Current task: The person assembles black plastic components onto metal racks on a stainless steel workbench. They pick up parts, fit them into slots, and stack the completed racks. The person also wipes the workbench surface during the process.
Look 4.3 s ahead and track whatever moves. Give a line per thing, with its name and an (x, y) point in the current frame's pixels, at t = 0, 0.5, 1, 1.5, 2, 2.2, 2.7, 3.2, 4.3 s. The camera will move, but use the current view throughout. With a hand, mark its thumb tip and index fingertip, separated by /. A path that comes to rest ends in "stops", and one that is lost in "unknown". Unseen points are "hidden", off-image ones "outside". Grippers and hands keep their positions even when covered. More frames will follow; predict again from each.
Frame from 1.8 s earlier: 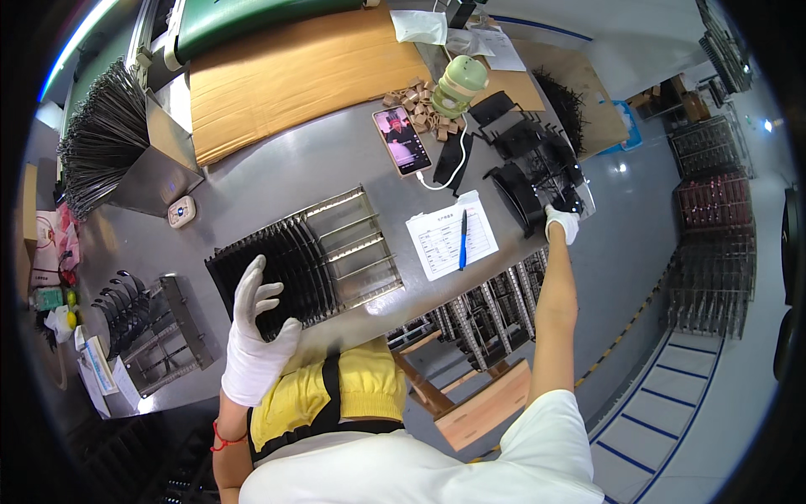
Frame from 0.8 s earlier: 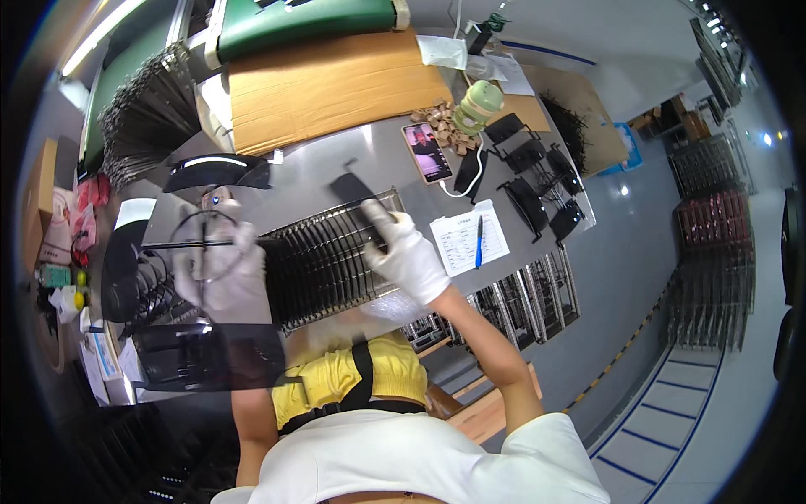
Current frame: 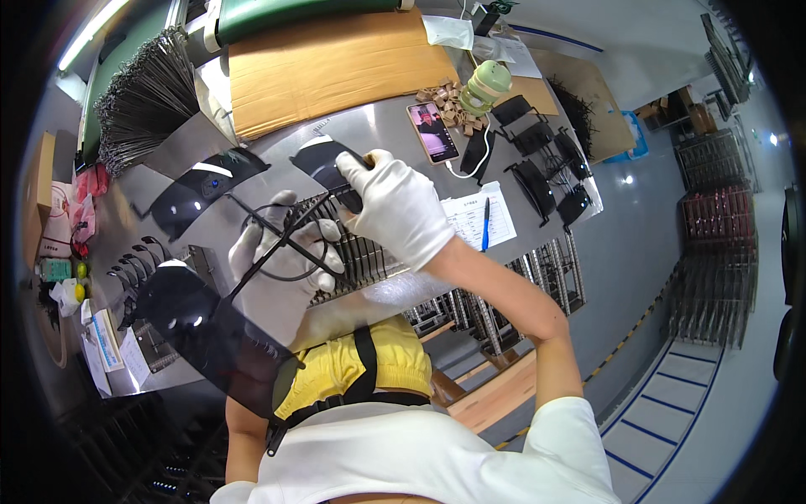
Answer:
black cross-and-ring lens holder: (285, 238) (205, 275) (312, 313) (148, 318) (160, 283) (272, 282) (212, 289) (456, 251) hidden
curved dark visor lens: (330, 164) (382, 214) (377, 221) (372, 229) hidden hidden hidden hidden hidden
curved dark visor lens: (204, 189) (206, 221) (313, 192) (387, 216) (383, 221) (382, 223) (378, 227) hidden hidden
curved dark visor lens: (214, 338) (135, 343) (199, 281) (114, 360) (295, 288) (310, 234) (393, 213) (403, 213) (403, 213)
left hand: (240, 228)/(287, 202) (166, 262)/(230, 231) (276, 268)/(345, 280) (144, 302)/(157, 284) (177, 247)/(156, 232) (286, 270)/(264, 256) (196, 301)/(181, 272) (374, 296)/(348, 232) (338, 248)/(338, 211)
right hand: (351, 211)/(348, 161) (388, 243)/(385, 220) (357, 236)/(330, 171) (401, 243)/(406, 241) (351, 243)/(362, 183) (343, 277)/(321, 222) (402, 245)/(408, 242) (486, 228)/(466, 230) (590, 185)/(592, 189)

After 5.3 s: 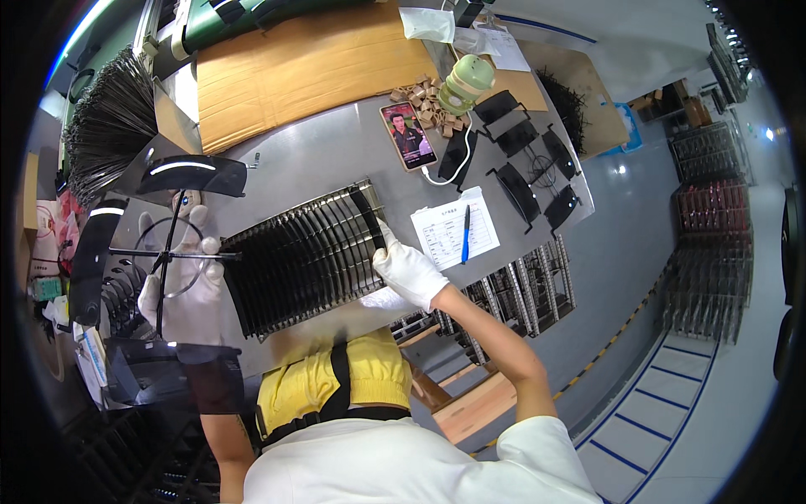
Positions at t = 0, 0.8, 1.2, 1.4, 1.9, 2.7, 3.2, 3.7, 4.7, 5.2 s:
black cross-and-ring lens holder: (167, 255) (216, 286) (185, 298) (207, 300) (230, 365) (130, 284) (214, 318) (226, 314) hidden hidden
curved dark visor lens: (369, 224) (360, 237) (355, 243) (355, 243) hidden hidden hidden hidden hidden hidden
curved dark visor lens: (191, 174) (312, 208) (378, 222) (365, 238) hidden hidden hidden hidden hidden hidden
curved dark visor lens: (93, 258) (200, 237) (163, 219) (184, 211) (364, 188) (373, 221) (377, 235) (377, 235) hidden hidden
curved dark visor lens: (173, 374) (112, 340) (105, 358) (108, 335) (140, 342) (258, 310) (398, 204) (387, 224) (388, 236) hidden
left hand: (144, 282)/(156, 213) (183, 272)/(236, 263) (140, 278)/(201, 239) (158, 278)/(220, 245) (202, 311)/(258, 321) (156, 243)/(109, 236) (257, 307)/(190, 253) (269, 314)/(203, 280) (71, 184)/(66, 180) unknown
right hand: (380, 253)/(386, 217) (362, 240)/(339, 206) (392, 257)/(397, 254) (381, 257)/(388, 229) (379, 211)/(361, 191) (319, 252)/(340, 187) (407, 233)/(395, 212) (396, 244)/(404, 229) (426, 286)/(420, 253) (402, 283)/(401, 244)

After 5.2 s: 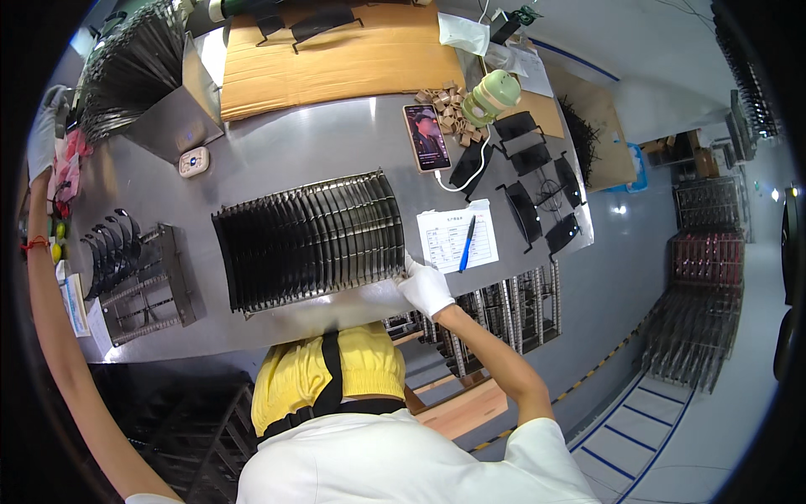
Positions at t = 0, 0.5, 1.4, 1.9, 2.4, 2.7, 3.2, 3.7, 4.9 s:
slotted metal rack of dark lenses: (310, 242) (296, 258) (243, 324) (253, 305) (267, 295) (275, 288) (277, 288) (279, 286) (295, 241)
thin hooked metal rod: hidden (61, 386) (187, 323) (243, 293) (247, 286) (250, 285) (239, 293) (252, 287) hidden
right hand: (396, 280)/(402, 241) (398, 251)/(404, 225) (253, 303)/(224, 280) (258, 296)/(229, 271) (265, 283)/(237, 258) (285, 276)/(256, 251) (308, 270)/(278, 242) (356, 243)/(334, 207) (376, 277)/(395, 271)

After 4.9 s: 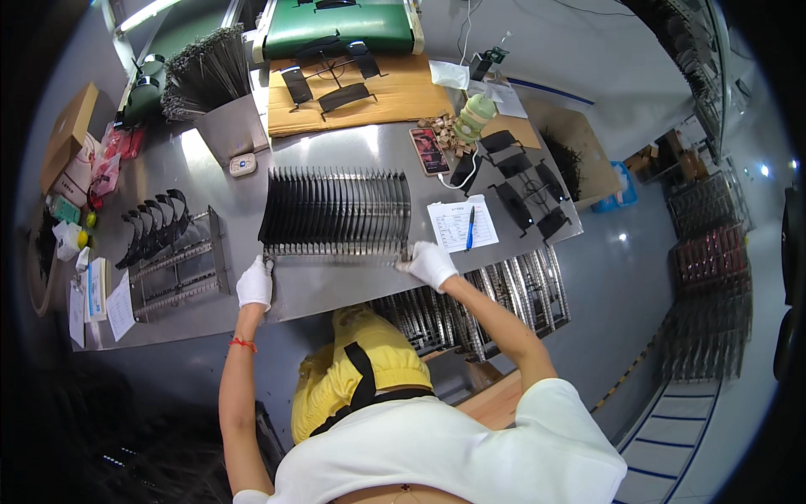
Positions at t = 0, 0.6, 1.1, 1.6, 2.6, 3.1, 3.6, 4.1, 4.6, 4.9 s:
slotted metal rack of dark lenses: (336, 214) (343, 234) (357, 241) (384, 254) (334, 238) (343, 233) (363, 239) (369, 242) (377, 251) (377, 254)
thin hooked metal rod: hidden hidden (150, 64) (273, 193) (287, 176) (288, 192) (310, 198) (311, 200) hidden hidden
left hand: (268, 263)/(263, 261) (177, 108)/(166, 105) (143, 50)/(148, 54) (236, 161)/(245, 167) (253, 156)/(264, 160) (298, 187)/(307, 193) (292, 186)/(296, 190) (299, 189)/(306, 195) (313, 206)/(310, 202) (305, 213)/(308, 201)
right hand: (399, 266)/(414, 263) (393, 290)/(409, 283) (403, 299)/(423, 304) (454, 308)/(465, 300) (328, 205)/(313, 184) (324, 206)/(312, 183) (383, 207)/(373, 185) (406, 208)/(399, 191) (449, 184)/(437, 187) (436, 202)/(427, 228)

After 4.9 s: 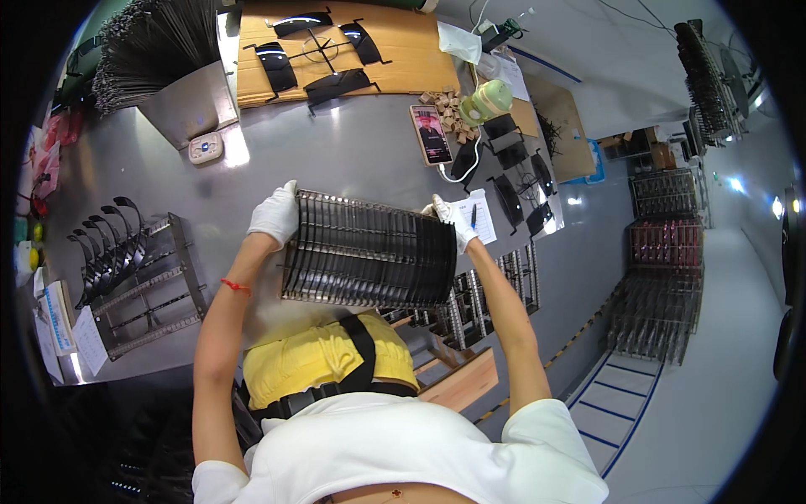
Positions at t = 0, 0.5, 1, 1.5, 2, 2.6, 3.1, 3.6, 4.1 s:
slotted metal rack of dark lenses: (369, 249) (336, 250) (333, 255) (299, 243) (287, 197) (257, 208) (324, 360) hidden hidden
small brown clip: hidden hidden (449, 119) (454, 120) (426, 215) (321, 237) (314, 163) hidden hidden
left hand: (288, 203)/(289, 185) (242, 235)/(245, 219) (345, 318)/(361, 302) (309, 291)/(311, 268) (320, 216)/(327, 233) (309, 222)/(324, 226) (297, 362)/(289, 328) (86, 341)/(45, 270) (100, 346)/(87, 309)
right hand: (434, 194)/(419, 218) (457, 128)/(456, 113) (450, 128)/(449, 121) (453, 128)/(452, 123) (432, 204)/(431, 190) (317, 242)/(317, 216) (565, 368)/(446, 264) unknown

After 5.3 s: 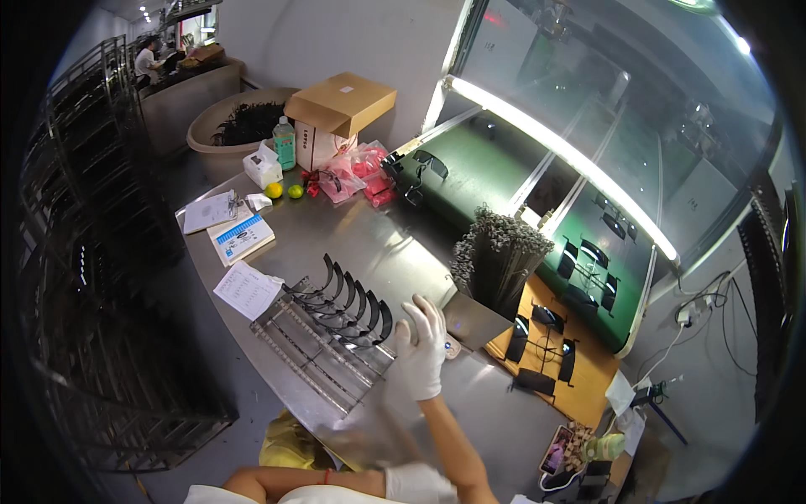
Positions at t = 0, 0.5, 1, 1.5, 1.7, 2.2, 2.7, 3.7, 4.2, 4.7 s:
black lens holder: hidden (408, 191) (391, 202) (323, 313) (295, 306) (311, 391) (191, 280) hidden hidden hidden
curved black sunglass lens: hidden hidden (383, 232) (416, 367) (402, 356) (393, 338) stops
curved black sunglass lens: hidden hidden hidden (329, 260) (317, 269) (328, 343) (272, 328) (264, 334) stops
curved black sunglass lens: hidden hidden (390, 181) (287, 280) (275, 268) (311, 410) hidden hidden hidden hidden
black lens holder with curved lenses: hidden hidden hidden hidden hidden hidden hidden (394, 176) (276, 232) (273, 258)
curved black sunglass lens: hidden hidden hidden hidden hidden hidden hidden hidden (309, 247) (298, 356)
left hand: (449, 489)/(445, 483) (267, 305)/(266, 310) (284, 232)/(294, 237) (332, 297)/(340, 320) (302, 286)/(314, 317) (304, 388)/(310, 385) (209, 268)/(220, 269) (194, 280)/(182, 293) (273, 271)/(286, 265) (251, 275)/(267, 276)
right hand: (403, 329)/(413, 306) (415, 204)/(418, 189) (388, 238)/(394, 221) (420, 358)/(416, 361) (407, 353)/(409, 359) (325, 360)/(323, 358) (287, 333)/(295, 337) (401, 173)/(403, 173) (320, 250)/(321, 232) (314, 350)/(317, 343)

